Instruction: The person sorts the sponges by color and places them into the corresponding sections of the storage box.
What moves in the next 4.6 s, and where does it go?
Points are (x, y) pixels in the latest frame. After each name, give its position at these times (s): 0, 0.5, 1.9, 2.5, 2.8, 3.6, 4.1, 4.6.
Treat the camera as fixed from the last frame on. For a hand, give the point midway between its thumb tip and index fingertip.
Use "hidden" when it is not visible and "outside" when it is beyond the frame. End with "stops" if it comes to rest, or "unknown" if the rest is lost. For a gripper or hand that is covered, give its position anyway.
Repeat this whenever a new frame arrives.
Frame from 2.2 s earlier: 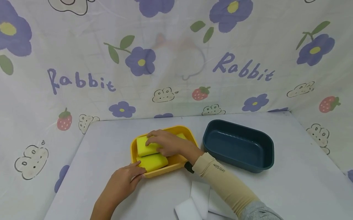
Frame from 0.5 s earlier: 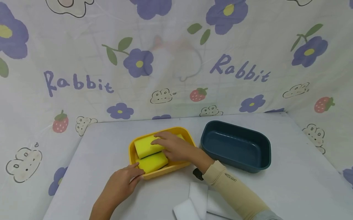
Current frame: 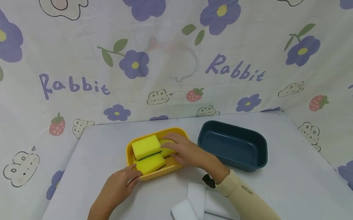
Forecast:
white sponge: (184, 213) (184, 213) (184, 213) (184, 213) (184, 213) (186, 214) (191, 208) (201, 183)
left hand: (148, 170) (149, 171) (182, 185) (198, 206) (197, 209) (192, 208) (192, 200) (201, 177)
right hand: (172, 147) (189, 154) (241, 158) (242, 161) (242, 161) (243, 161) (244, 163) (245, 166)

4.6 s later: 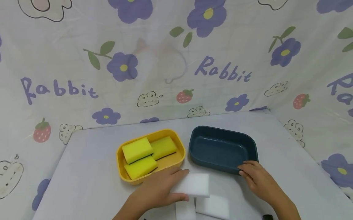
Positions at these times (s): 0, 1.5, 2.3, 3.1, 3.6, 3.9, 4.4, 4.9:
white sponge: (192, 184) (206, 154) (204, 155) (200, 153) stops
left hand: (192, 177) (207, 148) (205, 148) (206, 145) (209, 160) (214, 184) (216, 202) (214, 198)

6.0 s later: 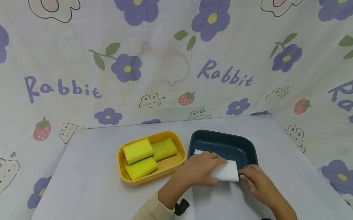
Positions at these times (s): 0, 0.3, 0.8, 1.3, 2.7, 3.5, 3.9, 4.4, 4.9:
white sponge: (223, 170) (225, 165) (230, 157) (233, 159) (236, 163) (232, 165) stops
left hand: (222, 165) (224, 161) (228, 154) (230, 154) (232, 158) (222, 158) (222, 158) (201, 197) (195, 205)

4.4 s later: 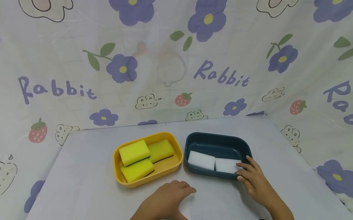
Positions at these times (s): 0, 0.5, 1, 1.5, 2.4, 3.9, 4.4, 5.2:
white sponge: (185, 207) (185, 207) (182, 208) (186, 205) (199, 178) (212, 150) (216, 148) (216, 149)
left hand: (198, 198) (192, 206) (190, 205) (187, 194) (199, 171) (211, 146) (214, 144) (212, 143)

